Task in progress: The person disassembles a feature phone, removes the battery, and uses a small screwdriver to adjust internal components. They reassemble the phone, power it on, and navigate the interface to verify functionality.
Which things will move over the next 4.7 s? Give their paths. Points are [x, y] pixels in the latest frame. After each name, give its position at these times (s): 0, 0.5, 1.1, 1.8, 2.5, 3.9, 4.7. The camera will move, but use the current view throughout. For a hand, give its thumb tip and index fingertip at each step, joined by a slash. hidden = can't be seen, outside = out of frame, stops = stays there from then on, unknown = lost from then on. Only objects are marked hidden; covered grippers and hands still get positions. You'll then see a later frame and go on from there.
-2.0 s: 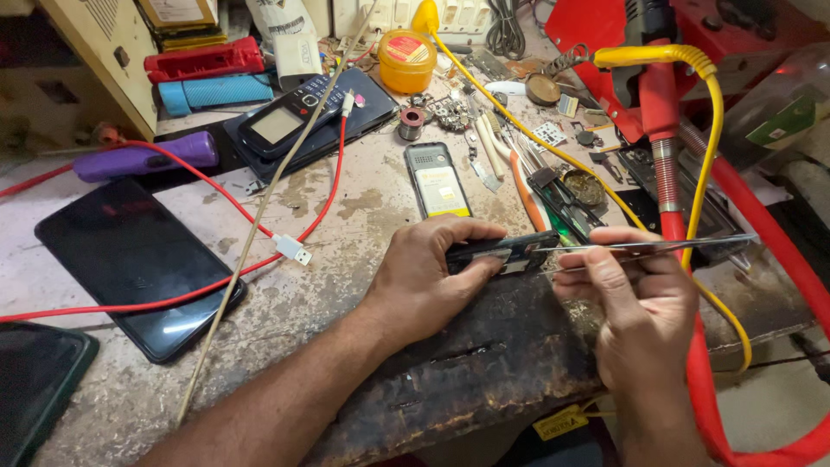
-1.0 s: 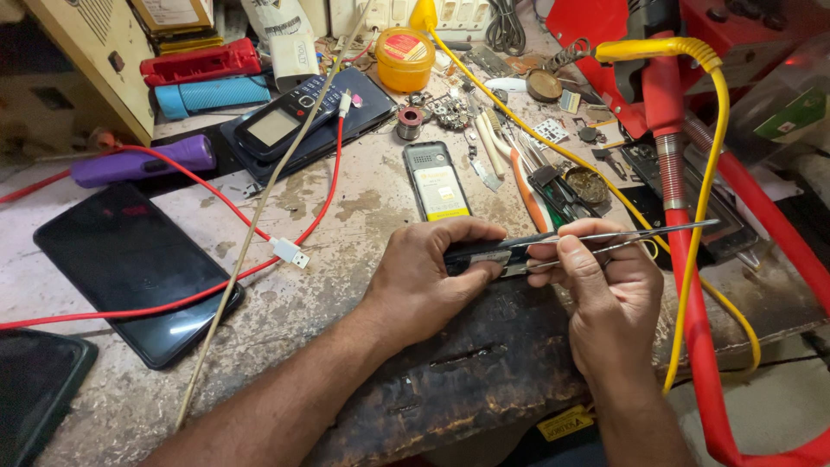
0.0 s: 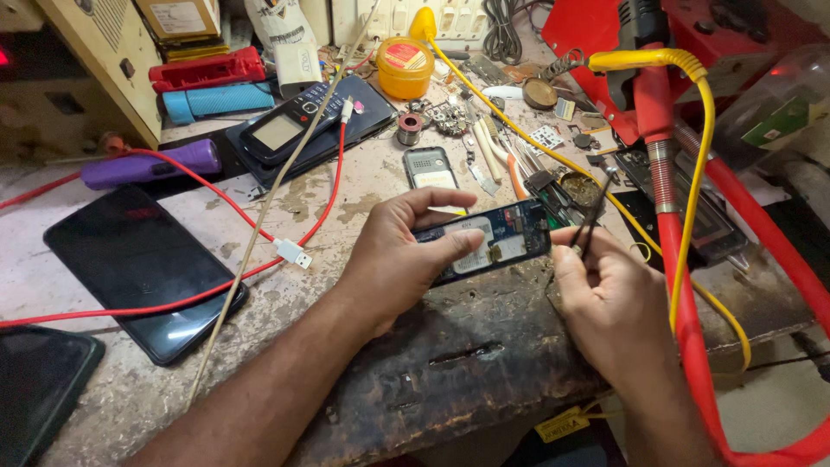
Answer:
black feature phone: [485, 241] [468, 229] [488, 232] [483, 266] [483, 251] [470, 290] [467, 289]
black phone rear housing frame: [554, 200] [554, 200] [554, 200] [554, 200] [554, 200] [468, 291] [465, 290]
left hand: [477, 239]/[478, 207] [451, 219]/[446, 179] [444, 199]/[457, 194] [474, 263]/[466, 228] [465, 238]/[449, 205] [398, 167]/[505, 231] [480, 256]/[494, 229]
right hand: [566, 253]/[566, 242] [515, 245]/[529, 250] [520, 220]/[528, 206] [510, 266]/[494, 255] [585, 229]/[615, 199] [515, 313]/[474, 200] [507, 300]/[476, 201]

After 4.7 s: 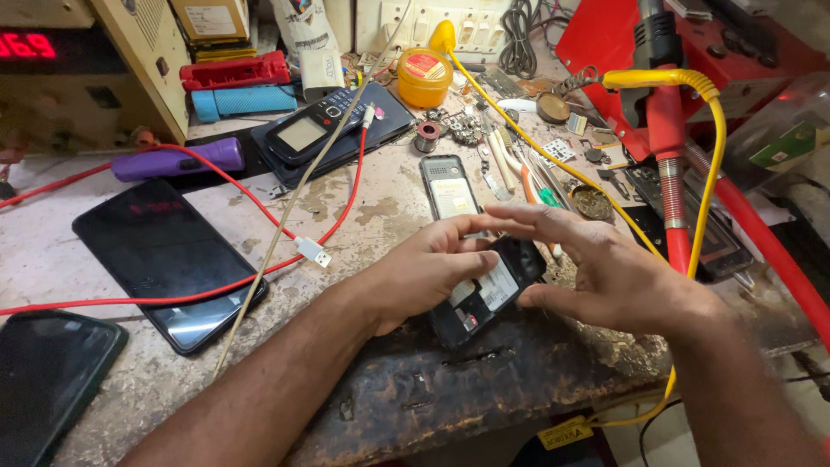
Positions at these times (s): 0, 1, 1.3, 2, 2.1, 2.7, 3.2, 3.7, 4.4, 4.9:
black feature phone: [486, 291] [517, 238] [513, 246] [469, 186] [424, 160] [410, 175] [445, 197] [451, 207] [500, 191] [520, 204]
black phone rear housing frame: [486, 291] [517, 238] [513, 246] [469, 186] [424, 160] [409, 175] hidden hidden hidden hidden
white and yellow phone battery: [453, 198] [453, 198] [453, 198] [453, 198] [453, 198] [468, 197] [482, 187] [459, 213] hidden hidden
left hand: [501, 259]/[514, 234] [490, 242]/[499, 226] [491, 303]/[483, 253] [487, 243]/[471, 228] [461, 187]/[445, 177] [365, 134]/[432, 165] [393, 156]/[471, 181] [396, 161]/[475, 190] [486, 189]/[486, 146] [519, 296]/[504, 144]
right hand: [526, 303]/[500, 205] [570, 221]/[555, 207] [548, 250]/[543, 205] [620, 184]/[617, 169] [589, 196]/[585, 183] [468, 222]/[465, 178] [478, 202]/[490, 145] [455, 233]/[465, 168] [477, 259]/[512, 180] [537, 242]/[520, 190]

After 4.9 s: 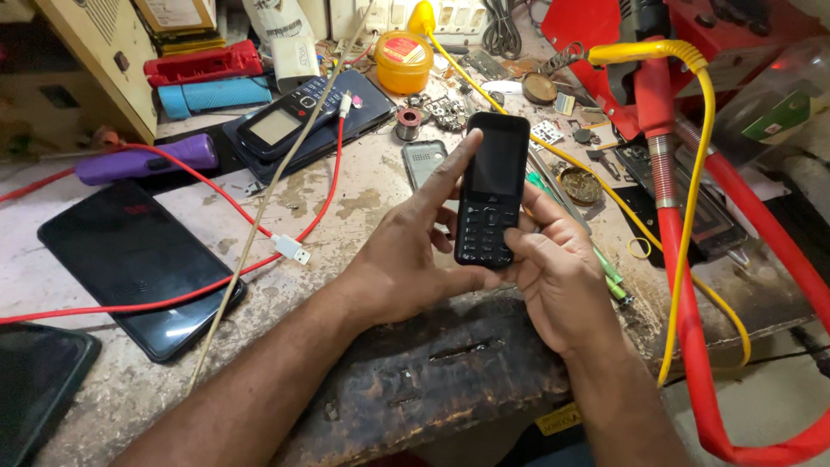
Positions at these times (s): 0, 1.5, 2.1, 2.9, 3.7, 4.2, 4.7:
black feature phone: [492, 191] [493, 192] [495, 192] [497, 191] [497, 190] [495, 191] [452, 222]
left hand: [495, 287]/[470, 127] [484, 282]/[463, 135] [485, 283]/[464, 136] [466, 266]/[465, 157] [475, 271]/[491, 209] [471, 218]/[485, 220] [455, 193]/[450, 197]
right hand: [512, 230]/[493, 176] [505, 226]/[485, 192] [507, 225]/[488, 191] [511, 223]/[492, 193] [513, 225]/[493, 196] [511, 224]/[492, 194] [472, 257]/[453, 213]

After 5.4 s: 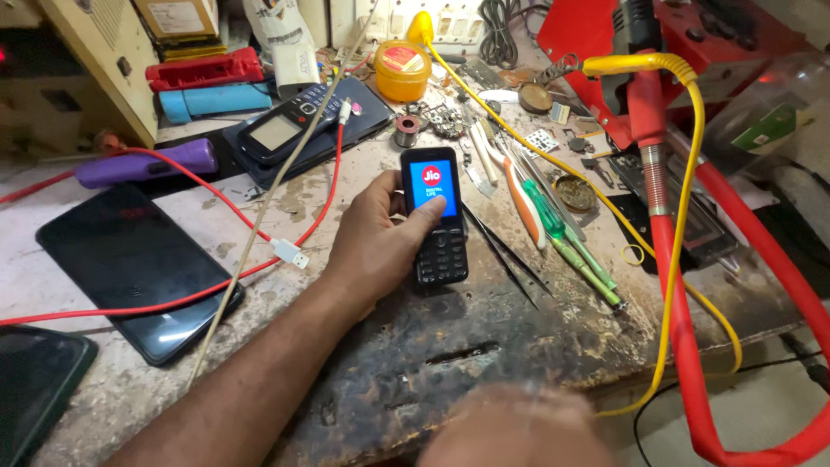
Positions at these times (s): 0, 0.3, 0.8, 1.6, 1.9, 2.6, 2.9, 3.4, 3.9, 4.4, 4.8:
black feature phone: [434, 217] [432, 215] [439, 223] [428, 220] [437, 223] [442, 260] [448, 271] [446, 274] [445, 280] [445, 282] [446, 289]
white and yellow phone battery: hidden hidden hidden hidden [441, 249] [445, 269] [448, 281] [448, 285] [447, 291] [446, 292] [448, 298]
small light-green screwdriver: [585, 270] [585, 270] [581, 262] [542, 252] [515, 205] [552, 261] [529, 192] [511, 203] [512, 210] [535, 203] [584, 203]
left hand: [439, 202]/[431, 192] [436, 198]/[433, 185] [443, 201]/[443, 188] [467, 230]/[403, 185] [446, 205]/[461, 216] [466, 236]/[467, 203] [475, 250]/[472, 214] [475, 252]/[469, 217] [475, 250]/[463, 225] [469, 249]/[460, 209] [473, 255]/[478, 223]
right hand: [538, 299]/[534, 277] [576, 298]/[578, 278] [583, 265]/[591, 251] [510, 268]/[536, 246] [496, 223]/[516, 209] [533, 263]/[539, 260] [508, 210]/[506, 210] [490, 215]/[485, 208] [487, 225]/[486, 212] [534, 232]/[534, 179] [592, 194]/[664, 157]

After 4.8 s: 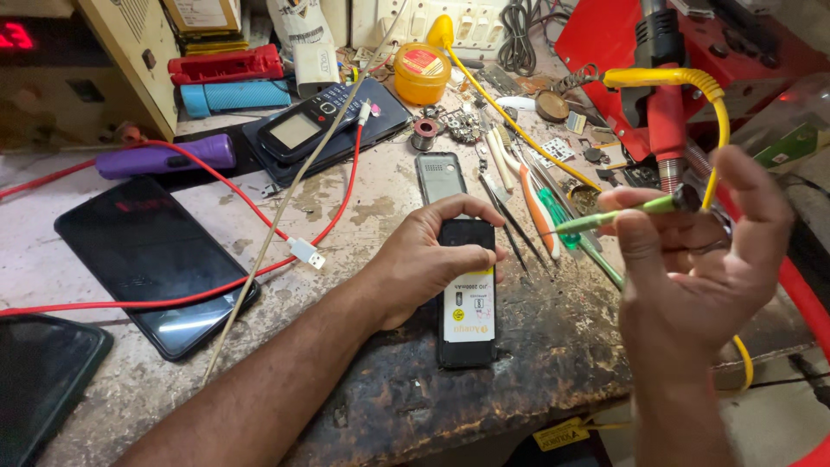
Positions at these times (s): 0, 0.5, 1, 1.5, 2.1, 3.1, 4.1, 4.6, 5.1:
small light-green screwdriver: [616, 215] [564, 210] [564, 210] [549, 204] [548, 209] [553, 205] [549, 205] [542, 211] [667, 189]
left hand: [495, 261]/[502, 229] [495, 260]/[501, 229] [496, 260]/[501, 230] [491, 259]/[497, 226] [489, 263]/[494, 230] [490, 265]/[496, 233] [490, 263]/[496, 236] [490, 265]/[496, 238] [487, 260]/[467, 228]
right hand: [625, 206]/[701, 174] [569, 207]/[641, 202] [566, 208]/[636, 200] [545, 212]/[612, 185] [533, 208]/[614, 194] [516, 217]/[603, 182] [521, 216]/[598, 190] [518, 228]/[593, 193] [629, 198]/[701, 135]

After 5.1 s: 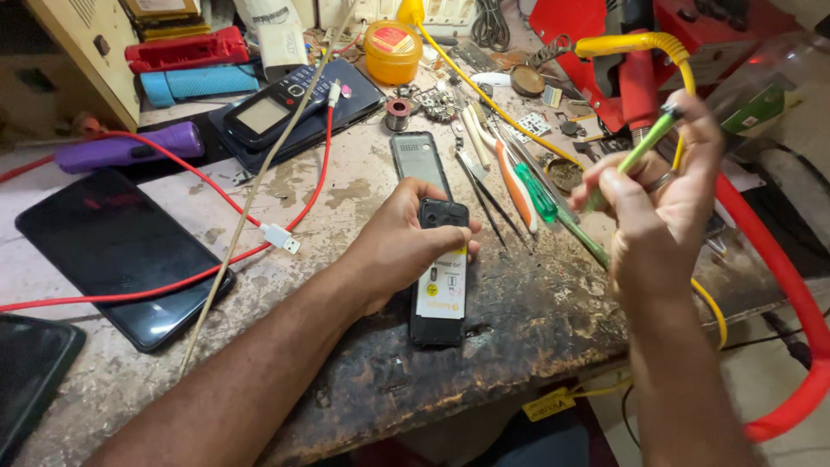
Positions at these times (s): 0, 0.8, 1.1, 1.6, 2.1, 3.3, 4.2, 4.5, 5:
small light-green screwdriver: [635, 156] [595, 215] [513, 195] [507, 197] [546, 175] [542, 171] [529, 186] [521, 177] [519, 176]
left hand: [464, 236]/[444, 205] [471, 240]/[461, 213] [477, 246]/[474, 218] [478, 248]/[476, 217] [477, 246]/[475, 208] [478, 248]/[481, 212] [476, 248]/[477, 216] stops
right hand: [599, 167]/[668, 100] [558, 217]/[552, 221] [487, 204]/[478, 207] [481, 207]/[475, 207] [533, 168]/[521, 146] [513, 182]/[600, 149] [522, 189]/[588, 164] [509, 185]/[570, 151] [508, 186]/[569, 150]

